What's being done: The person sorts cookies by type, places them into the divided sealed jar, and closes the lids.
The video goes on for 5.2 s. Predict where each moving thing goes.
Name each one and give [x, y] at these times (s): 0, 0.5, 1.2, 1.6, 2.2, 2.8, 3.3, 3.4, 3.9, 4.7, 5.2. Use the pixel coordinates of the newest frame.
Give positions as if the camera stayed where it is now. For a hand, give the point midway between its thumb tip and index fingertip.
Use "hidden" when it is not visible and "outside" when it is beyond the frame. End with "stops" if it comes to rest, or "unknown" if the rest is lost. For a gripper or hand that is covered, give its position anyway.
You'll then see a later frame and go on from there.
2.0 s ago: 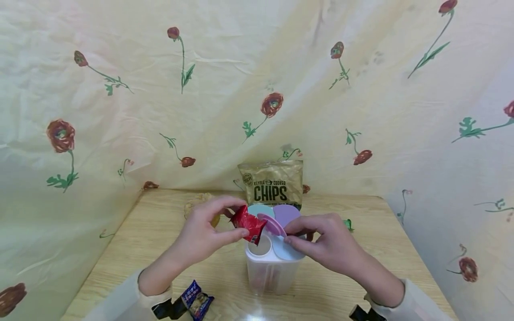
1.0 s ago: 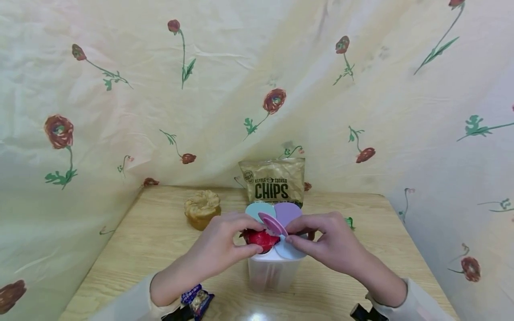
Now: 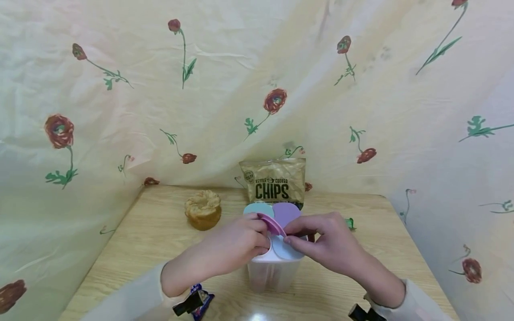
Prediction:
blue cookie packet: [202, 301] [202, 301] [202, 301] [202, 301] [196, 300] [197, 300] [194, 298] [194, 295] [195, 284] [223, 239] [244, 234]
left hand: [276, 251] [266, 241] [221, 248] [201, 270] [200, 285] [204, 288] [200, 287] [200, 286] [201, 273] [228, 226] [247, 220]

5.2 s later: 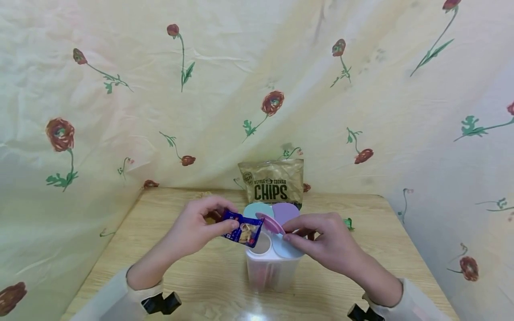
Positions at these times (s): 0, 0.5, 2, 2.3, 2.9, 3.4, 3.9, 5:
blue cookie packet: [242, 229] [257, 237] [256, 236] [258, 240] [266, 244] [265, 244] hidden hidden
left hand: [246, 220] [263, 230] [270, 236] [268, 241] [273, 249] [270, 257] [271, 252] [273, 220]

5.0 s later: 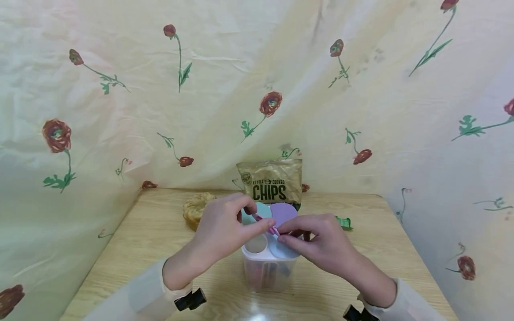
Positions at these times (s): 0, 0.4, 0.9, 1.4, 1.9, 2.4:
pink flip lid of the jar: [265, 224] [262, 223] [258, 233] [255, 238] stops
left hand: [272, 220] [271, 222] [263, 233] [258, 244] [255, 226] [257, 221]
right hand: [288, 237] [294, 233] [304, 223] [305, 225] [305, 226] [302, 228]

